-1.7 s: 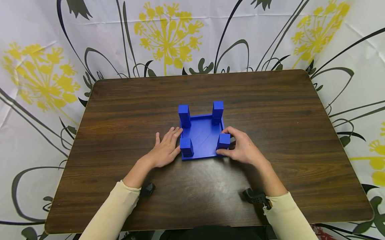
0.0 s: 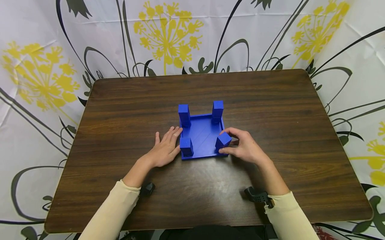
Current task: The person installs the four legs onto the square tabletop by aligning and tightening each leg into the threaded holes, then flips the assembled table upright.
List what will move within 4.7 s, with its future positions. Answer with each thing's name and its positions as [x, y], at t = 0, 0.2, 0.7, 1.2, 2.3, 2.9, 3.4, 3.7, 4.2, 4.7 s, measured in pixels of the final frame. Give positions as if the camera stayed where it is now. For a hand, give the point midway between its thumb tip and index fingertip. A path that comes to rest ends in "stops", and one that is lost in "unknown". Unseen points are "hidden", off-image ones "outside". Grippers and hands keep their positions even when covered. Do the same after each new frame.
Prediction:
right hand: [212, 144] [212, 144] [212, 144] [212, 143] [212, 143] [213, 143] [212, 143] [212, 144] [219, 140] [218, 129]

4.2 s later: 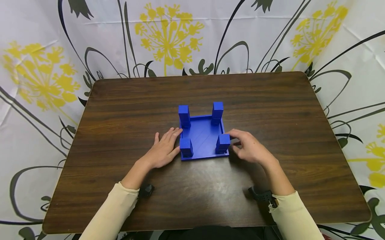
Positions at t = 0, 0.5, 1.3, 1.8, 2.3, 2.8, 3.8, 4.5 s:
blue square table leg: [223, 144] [223, 144] [223, 144] [223, 144] [223, 144] [225, 145] [221, 143] [221, 123]
left hand: [175, 138] [175, 135] [173, 133] [176, 137] [176, 139] [175, 138] [173, 140] [166, 137]
right hand: [219, 141] [218, 131] [216, 128] [214, 132] [215, 135] [214, 135] [215, 134] [219, 131]

